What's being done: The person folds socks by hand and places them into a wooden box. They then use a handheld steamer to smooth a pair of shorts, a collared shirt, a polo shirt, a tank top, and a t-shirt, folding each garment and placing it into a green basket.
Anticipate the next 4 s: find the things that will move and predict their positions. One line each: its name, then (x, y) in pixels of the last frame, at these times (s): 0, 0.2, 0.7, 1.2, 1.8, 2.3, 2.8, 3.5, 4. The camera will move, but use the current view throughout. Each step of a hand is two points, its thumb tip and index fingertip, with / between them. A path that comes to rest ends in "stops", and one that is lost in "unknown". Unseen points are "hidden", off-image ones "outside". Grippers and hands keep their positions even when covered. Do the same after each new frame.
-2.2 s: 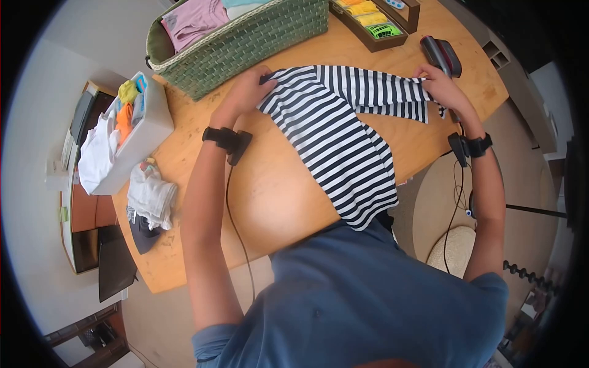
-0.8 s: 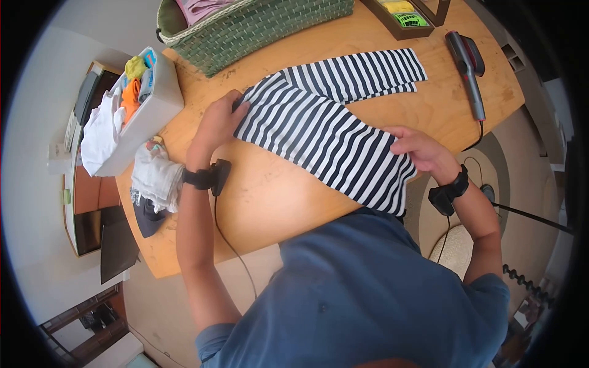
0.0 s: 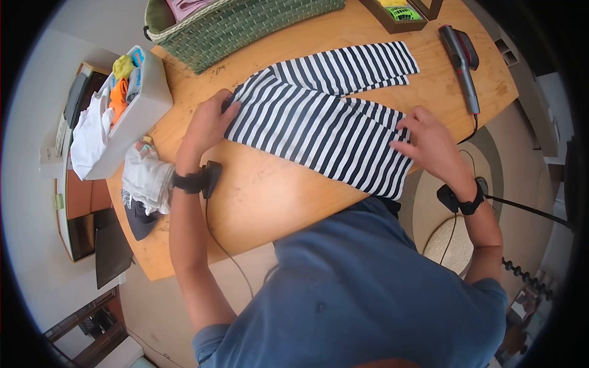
navy and white striped shirt: (320, 124) (318, 125) (319, 121) (318, 119) (314, 134) (268, 126) (327, 146) (290, 71) outside
left hand: (236, 103)/(231, 103) (234, 103)/(228, 104) (235, 106)/(223, 101) (237, 108)/(231, 103) (225, 110)/(226, 99) (176, 102)/(179, 90) (310, 118)/(309, 101) (206, 99)/(199, 82) (140, 196)/(130, 187)
right hand: (401, 141)/(407, 134) (397, 141)/(404, 137) (398, 84)/(407, 78) (382, 53)/(384, 46) (413, 165)/(394, 159) (343, 156)/(344, 150) (336, 91)/(325, 106) (271, 55)/(258, 34) outside

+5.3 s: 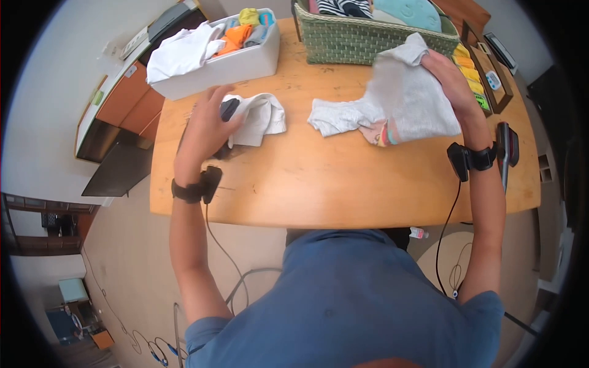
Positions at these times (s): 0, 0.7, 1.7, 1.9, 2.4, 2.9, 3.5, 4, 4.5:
gray tank top with burger print: (400, 101) (413, 157) (400, 177) (399, 176) (422, 189) (394, 153) (386, 144) (386, 144) (390, 153)
dark gray garment with white print: (224, 115) (207, 132) stops
left hand: (240, 113)/(232, 87) (347, 114)/(347, 109) (334, 160)/(338, 154) (331, 162)/(335, 155) (309, 191)/(316, 176) (318, 123)/(324, 107) (327, 112)/(329, 97) (304, 103)/(309, 86) (332, 127)/(332, 109)
right hand: (421, 52)/(404, 53) (443, 155)/(446, 137) (443, 174)/(446, 165) (442, 178)/(442, 166) (510, 173)/(508, 163) (453, 102)/(454, 86) (450, 180)/(451, 166) (459, 190)/(456, 178) (451, 186)/(453, 167)

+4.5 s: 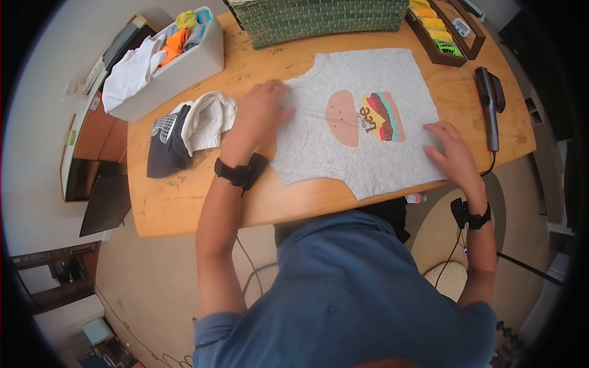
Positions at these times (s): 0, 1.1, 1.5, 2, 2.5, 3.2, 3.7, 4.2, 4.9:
gray tank top with burger print: (357, 121) (356, 124) (356, 124) (356, 124) (356, 124) (356, 124) (356, 124) (356, 124) (386, 149)
gray and pink handheld steamer: (490, 99) (496, 99) (400, 90) (384, 65) (321, 104) (379, 119) (447, 152) (482, 112) (487, 117)
left hand: (288, 108)/(285, 89) (282, 153)/(279, 151) (279, 159)/(275, 156) (275, 160)/(280, 152) (281, 122)/(275, 99) (281, 125)/(275, 99) (282, 125)/(276, 100) (308, 180)/(317, 164) (309, 197)/(318, 187)
right hand: (436, 145)/(434, 123) (498, 137)/(498, 132) (440, 139)/(422, 125) (406, 97)/(406, 96) (363, 151)/(357, 141) (408, 179)/(403, 166) (454, 203)/(454, 188) (481, 146)/(489, 128) (477, 187)/(473, 184)

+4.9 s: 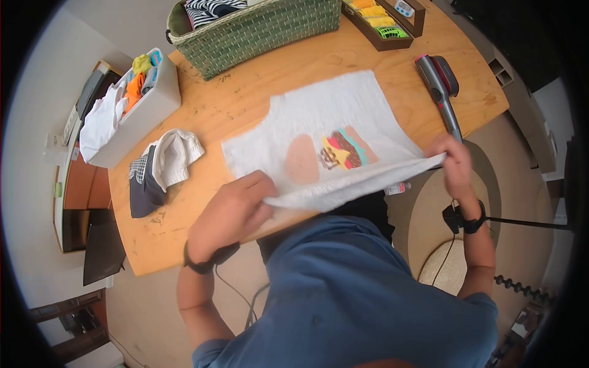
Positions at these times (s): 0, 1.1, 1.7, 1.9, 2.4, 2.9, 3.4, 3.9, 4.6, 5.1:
gray and pink handheld steamer: (439, 87) (439, 87) (436, 76) (402, 71) (316, 75) (301, 104) (342, 111) (318, 159) (449, 105) (441, 80)
left hand: (265, 210)/(270, 198) (273, 90)/(271, 83) (244, 140)/(244, 126) (242, 143)/(241, 127) (241, 146)/(240, 128) (228, 144)/(233, 123) (226, 144)/(233, 125) (226, 144)/(234, 125) (231, 143)/(237, 124) (325, 217)/(331, 197)
right hand: (443, 160)/(437, 158) (377, 115)/(369, 95) (450, 118)/(449, 107) (449, 129)/(429, 112) (352, 102)/(348, 100) (350, 148)/(337, 133) (378, 155)/(369, 144) (367, 215)/(354, 195) (455, 143)/(456, 135) (427, 157)/(416, 138)

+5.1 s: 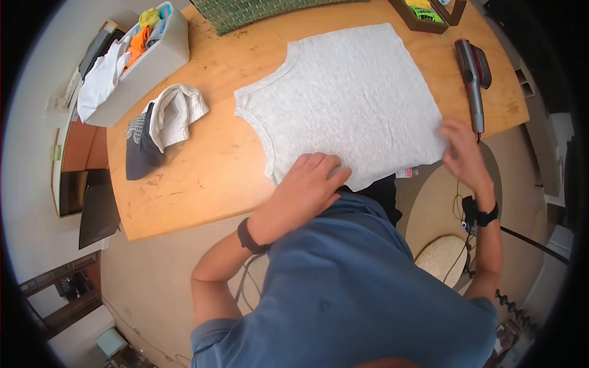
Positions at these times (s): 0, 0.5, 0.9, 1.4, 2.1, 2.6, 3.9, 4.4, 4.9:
gray tank top with burger print: (350, 110) (349, 116) (345, 96) (335, 99) (380, 88) (383, 88) outside stops
white shorts with navy stripes: (177, 113) (177, 113) (177, 113) (177, 113) (177, 113) (177, 113) (177, 113) (175, 116) (225, 84)
dark gray garment with white print: (142, 147) (142, 147) (142, 147) (142, 147) (142, 147) (142, 147) (142, 147) (132, 154) (155, 145)
left hand: (338, 195)/(347, 175) (333, 185)/(341, 171) (285, 101)/(282, 83) (256, 119)/(242, 104) (338, 61)/(334, 55) (353, 83)/(343, 81) outside (149, 139)/(147, 124) (144, 143)/(141, 118)
right hand: (450, 150)/(443, 128) (453, 160)/(449, 148) (408, 50)/(404, 50) (399, 70)/(396, 54) (410, 75)/(400, 67) (412, 85)/(420, 56) outside (187, 94)/(179, 80) (218, 27)/(217, 31)

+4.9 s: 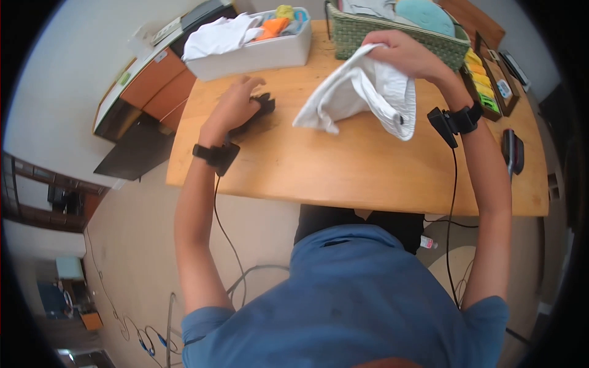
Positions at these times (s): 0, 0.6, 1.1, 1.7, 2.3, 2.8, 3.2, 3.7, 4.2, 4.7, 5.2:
white shorts with navy stripes: (364, 92) (380, 105) (399, 127) (391, 134) (386, 135) (386, 135) (386, 135) (386, 135) (386, 135) (380, 137) (399, 139)
gray and pink handheld steamer: (513, 152) (513, 152) (513, 152) (513, 152) (496, 134) (446, 117) (419, 134) (473, 151) (357, 131) (482, 145) (498, 142)
dark gray garment with white print: (253, 112) (239, 123) stops
left hand: (253, 103)/(260, 83) (373, 42)/(378, 45) (341, 74)/(342, 81) (342, 95)/(343, 85) (343, 96)/(350, 88) (342, 96)/(349, 88) (342, 97)/(349, 89) (347, 90)/(351, 87) (339, 86)/(344, 87) (333, 85)/(339, 86) (367, 80)/(376, 83)
right hand: (370, 54)/(365, 56) (411, 141)/(412, 119) (449, 80)/(449, 61) (499, 148)/(505, 137) (495, 167)/(494, 160) (449, 147)/(448, 144) (433, 176)/(429, 170) (472, 189)/(470, 178) (382, 176)/(381, 171) (481, 191)/(488, 170) (441, 182)/(450, 151)

